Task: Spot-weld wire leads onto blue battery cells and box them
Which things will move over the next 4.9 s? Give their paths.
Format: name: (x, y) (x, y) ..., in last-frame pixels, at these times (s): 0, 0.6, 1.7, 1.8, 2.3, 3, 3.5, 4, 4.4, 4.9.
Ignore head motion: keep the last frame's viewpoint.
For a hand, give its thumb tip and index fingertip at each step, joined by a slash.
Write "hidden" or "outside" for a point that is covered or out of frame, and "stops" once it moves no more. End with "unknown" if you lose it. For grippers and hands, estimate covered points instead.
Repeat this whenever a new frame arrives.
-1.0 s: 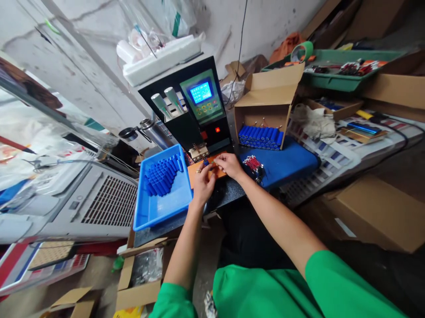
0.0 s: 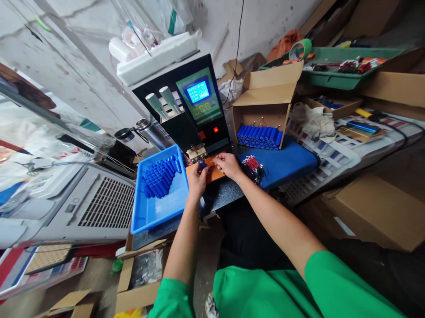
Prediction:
blue battery cell: (202, 166) (203, 166) (204, 166) (204, 166) (204, 166) (205, 165) (206, 169) (228, 153) (275, 137) hidden
left hand: (207, 167)/(208, 166) (208, 167)/(209, 163) (208, 167)/(208, 163) (209, 167)/(208, 163) (208, 167)/(208, 163) (208, 167)/(209, 164) (209, 169)/(208, 169) (210, 167)/(206, 163) (207, 167)/(205, 166) (206, 200)/(209, 192)
right hand: (211, 158)/(217, 164) (208, 157)/(213, 163) (204, 159)/(206, 163) (204, 159)/(206, 163) (204, 159)/(206, 163) (206, 161)/(207, 164) (206, 166)/(208, 171) (230, 150)/(228, 152) (272, 139)/(276, 133) (278, 145)/(288, 134)

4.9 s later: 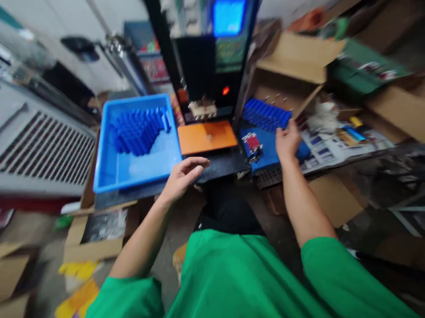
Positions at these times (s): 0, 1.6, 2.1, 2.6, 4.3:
left hand: (203, 167)/(203, 161) (208, 268)/(217, 259) (199, 265)/(197, 260) (160, 241)/(164, 234) (159, 232)/(162, 232)
right hand: (278, 130)/(290, 121) (199, 222)/(200, 227) (207, 238)/(209, 236) (198, 218)/(203, 215) outside

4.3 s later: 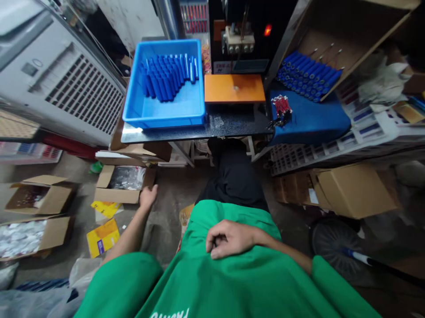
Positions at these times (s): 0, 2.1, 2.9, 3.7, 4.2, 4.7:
off-white cloth rag: hidden (195, 199) (185, 176) (189, 172) (192, 173) hidden
right hand: (208, 258)/(207, 250) (203, 198)/(188, 188) (193, 205)/(193, 193) (200, 239)/(200, 238) (200, 234)/(201, 234) (202, 235)/(201, 234)

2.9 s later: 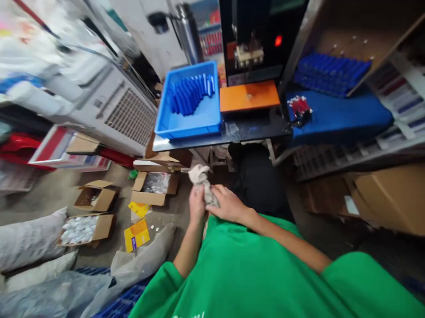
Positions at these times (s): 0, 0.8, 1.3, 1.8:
left hand: (199, 185)/(201, 183) (211, 184)/(211, 180) (211, 185)/(212, 188) unknown
right hand: (209, 209)/(209, 198) (216, 244)/(216, 244) (216, 239)/(217, 239) (218, 240)/(218, 240)

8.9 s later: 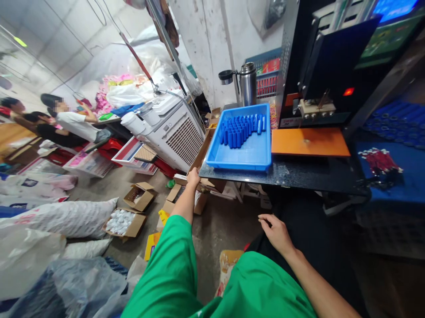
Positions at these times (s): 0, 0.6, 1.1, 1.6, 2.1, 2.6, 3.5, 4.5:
cigarette: hidden hidden (201, 235) (232, 255) stops
left hand: (202, 171)/(199, 172) (198, 176)/(198, 177) (205, 226)/(204, 233) (244, 264)/(238, 253) stops
right hand: (261, 218)/(258, 218) (261, 223)/(258, 222) (262, 240)/(261, 234) (266, 242)/(265, 237) (269, 240)/(268, 234) (266, 239)/(267, 234) stops

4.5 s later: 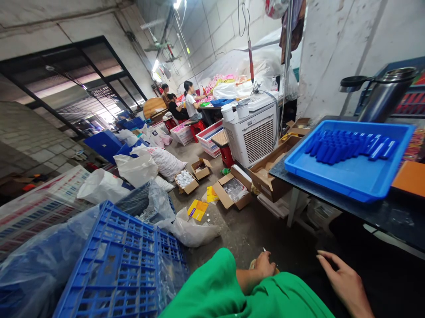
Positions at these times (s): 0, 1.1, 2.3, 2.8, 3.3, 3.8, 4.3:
cigarette: (265, 250) (267, 238) hidden hidden hidden hidden hidden
left hand: (274, 266)/(271, 254) (276, 244)/(272, 239) unknown
right hand: (317, 255)/(317, 253) (328, 233)/(326, 227) (317, 228)/(312, 225) (318, 228)/(313, 224) (341, 225)/(336, 222) outside outside

